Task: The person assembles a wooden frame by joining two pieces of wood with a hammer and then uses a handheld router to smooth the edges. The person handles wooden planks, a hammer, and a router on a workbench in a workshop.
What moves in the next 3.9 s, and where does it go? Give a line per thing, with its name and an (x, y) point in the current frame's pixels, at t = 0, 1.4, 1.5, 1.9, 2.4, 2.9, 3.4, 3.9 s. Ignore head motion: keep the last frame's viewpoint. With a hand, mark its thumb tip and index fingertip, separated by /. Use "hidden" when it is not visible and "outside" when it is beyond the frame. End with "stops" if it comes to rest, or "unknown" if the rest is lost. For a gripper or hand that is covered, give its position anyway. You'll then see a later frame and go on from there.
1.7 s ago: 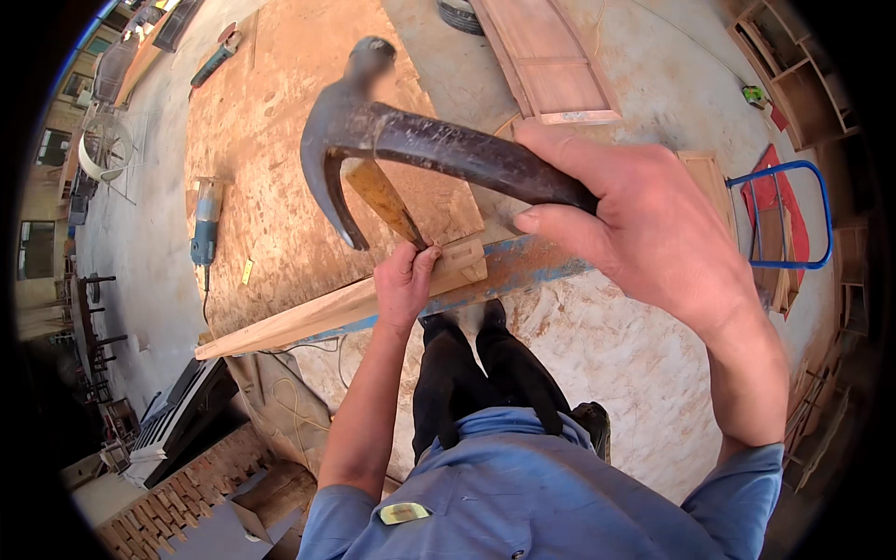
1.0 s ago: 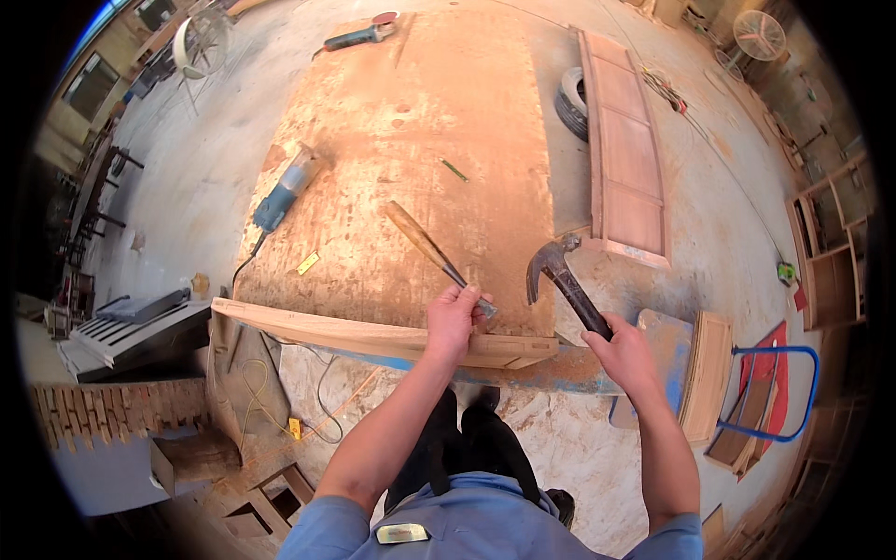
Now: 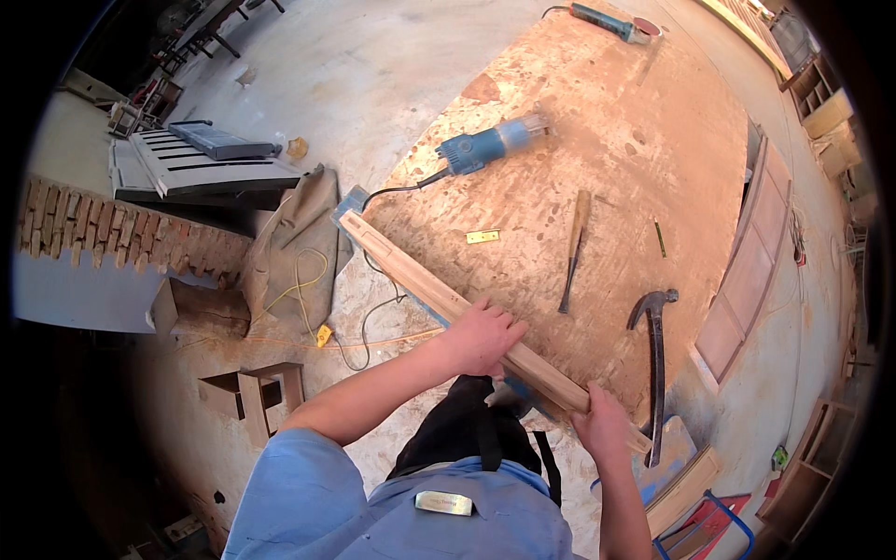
framed wooden panel: (497, 343) (518, 359) (512, 362) (518, 365) (523, 362) (526, 355) (528, 353) (509, 348)
left hand: (507, 356)/(522, 325) (457, 340)/(485, 300) (442, 335)/(473, 293) (446, 321)/(484, 279) (485, 354)/(503, 332) (491, 353)/(500, 331) (492, 349)/(502, 329) (470, 345)/(495, 307)
right hand: (567, 418)/(588, 387) (567, 438)/(597, 423) (529, 439)/(550, 427) (523, 429)/(534, 427) (529, 449)/(534, 445) (527, 473)/(530, 467) (517, 505)/(517, 499) (562, 450)/(580, 435)

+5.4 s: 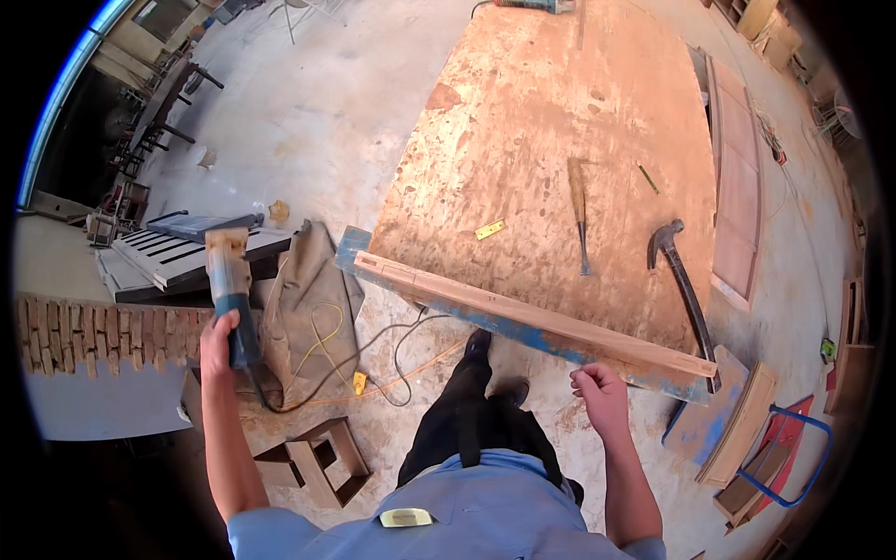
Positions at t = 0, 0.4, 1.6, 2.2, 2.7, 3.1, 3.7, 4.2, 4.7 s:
blue corded handheld router: (231, 297) (376, 429) (488, 438) (504, 436) (534, 452) (544, 463) (532, 457) (498, 445) (386, 300)
left hand: (232, 313)/(239, 318) (366, 444)/(375, 431) (306, 286)/(334, 264) (487, 377)/(506, 371) (521, 402)/(530, 395) (516, 424)/(528, 417) (486, 413)/(502, 391) (385, 324)/(389, 317) (319, 252)/(299, 277)
right hand: (574, 376)/(574, 376) (441, 479)/(416, 450) (461, 448)/(512, 404) (486, 447)/(509, 396) (519, 463)/(538, 418) (527, 473)/(547, 428) (515, 479)/(536, 431) (469, 474)/(511, 411) (354, 336)/(425, 275)

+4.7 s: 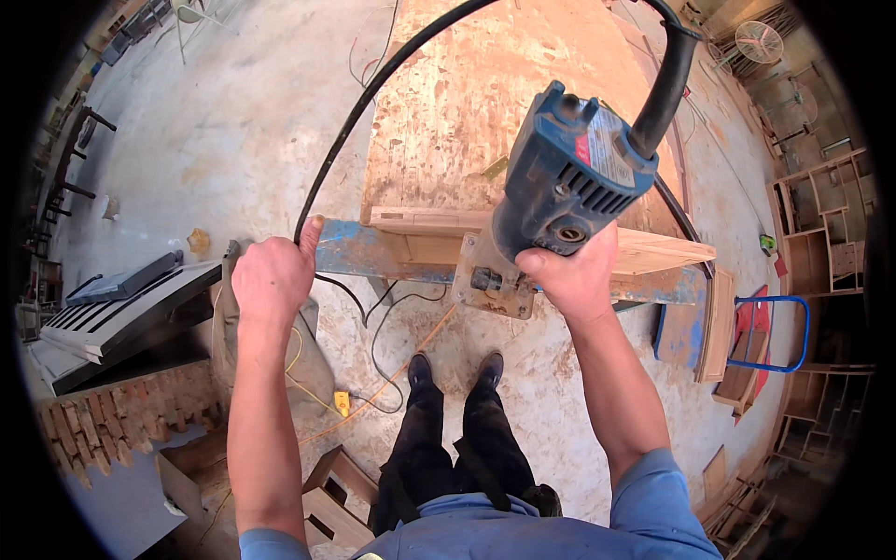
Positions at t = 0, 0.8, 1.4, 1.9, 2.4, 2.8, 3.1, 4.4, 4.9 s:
framed wooden panel: (539, 242) (568, 245) (526, 241) (516, 241) (514, 241) (512, 240) hidden (509, 239) (506, 241)
blue corded handheld router: (553, 193) (463, 177) (434, 184) (439, 166) (427, 181) (433, 171) (424, 183) (425, 167) (427, 167)
left hand: (322, 220)/(289, 269) (417, 281)/(392, 200) (421, 277)/(393, 192) (420, 267)/(393, 187) unknown
right hand: (503, 263)/(531, 184) (418, 228)/(443, 182) (402, 211)/(423, 171) (402, 185)/(426, 157) (400, 180)/(417, 151) (396, 183)/(414, 152) stops

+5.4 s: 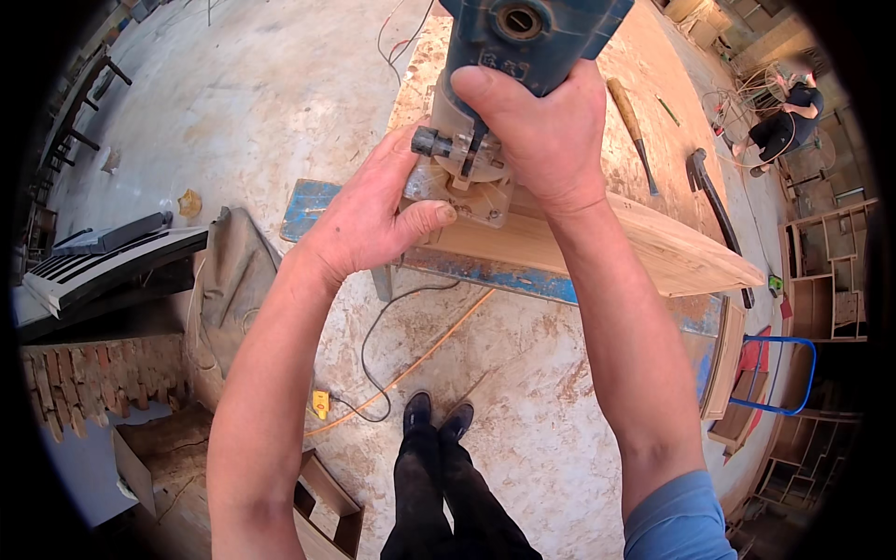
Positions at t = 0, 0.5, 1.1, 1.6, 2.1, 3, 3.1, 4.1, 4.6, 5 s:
framed wooden panel: (543, 238) (546, 235) (543, 233) (561, 235) (549, 230) (546, 231) (545, 231) (547, 237) (577, 241) (581, 244)
blue corded handheld router: (501, 84) (497, 81) (488, 79) (511, 76) (493, 75) (493, 73) (492, 74) (488, 91) (560, 109) (567, 110)
left hand: (466, 217)/(437, 130) (462, 214)/(435, 135) (462, 212)/(435, 140) (468, 209)/(435, 147) (468, 208)/(424, 161) (462, 204)/(432, 140) (462, 204)/(432, 140) (459, 227)/(437, 133) (477, 233)/(434, 130) (480, 221)/(437, 134)
right hand: (457, 78)/(480, 57) (454, 75)/(478, 50) (440, 81)/(465, 47) (437, 81)/(462, 42) (442, 70)/(467, 38) (440, 67)/(467, 36) (441, 67)/(466, 36) (435, 88)/(460, 44) (532, 98)/(542, 81) (537, 96)/(552, 75)

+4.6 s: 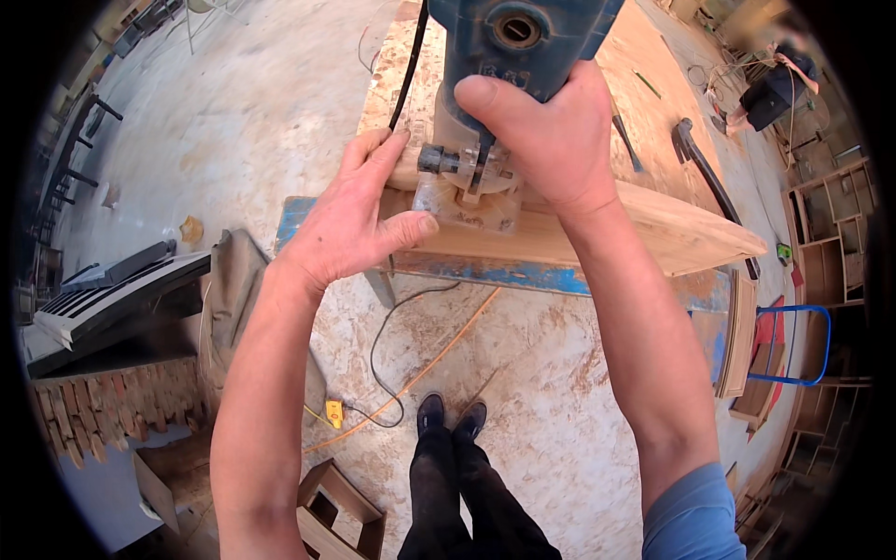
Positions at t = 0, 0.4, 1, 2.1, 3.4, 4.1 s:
left hand: (440, 230)/(395, 134) (445, 217)/(398, 137) (454, 218)/(410, 162) (456, 218)/(414, 147) (455, 210)/(411, 154) (455, 209)/(407, 161)
right hand: (464, 86)/(480, 68) (470, 84)/(490, 60) (450, 88)/(474, 37) (449, 86)/(478, 28) (445, 81)/(479, 24) (441, 79)/(484, 19)

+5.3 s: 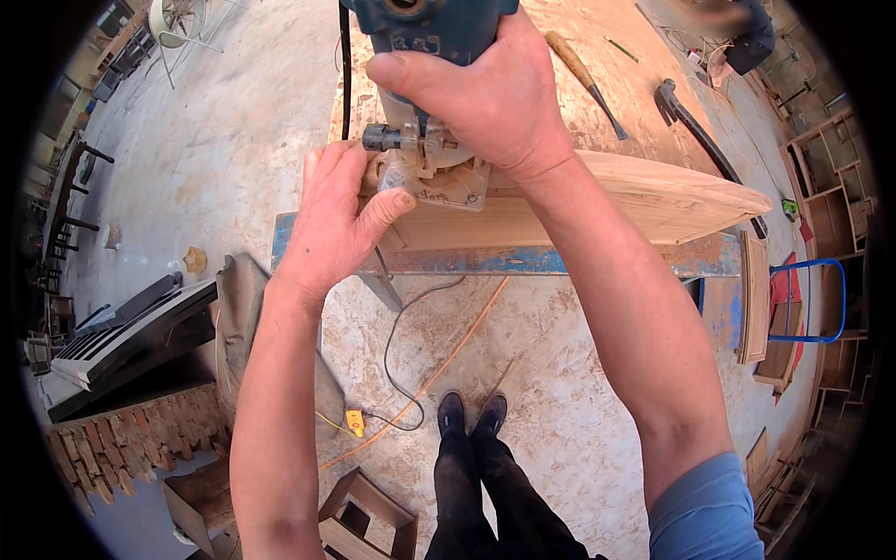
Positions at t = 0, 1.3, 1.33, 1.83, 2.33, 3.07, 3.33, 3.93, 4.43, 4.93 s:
blue corded handheld router: (428, 67) (432, 66) (431, 65) (425, 68) (415, 82) (408, 78) (411, 76) (413, 70) (423, 77) (416, 73)
left hand: (421, 199)/(378, 163) (420, 195)/(382, 160) (420, 196)/(382, 161) (419, 201)/(378, 168) (417, 213)/(383, 163) (410, 209)/(381, 164) (411, 208)/(377, 165) (412, 199)/(377, 160) (414, 208)/(377, 165) (411, 202)/(371, 180)
right hand: (365, 71)/outside (367, 66)/(410, 1) (368, 64)/(410, 1) (366, 69)/(408, 1) (352, 95)/outside (348, 89)/outside (345, 90)/outside (351, 81)/outside (359, 86)/(400, 6) (360, 77)/outside

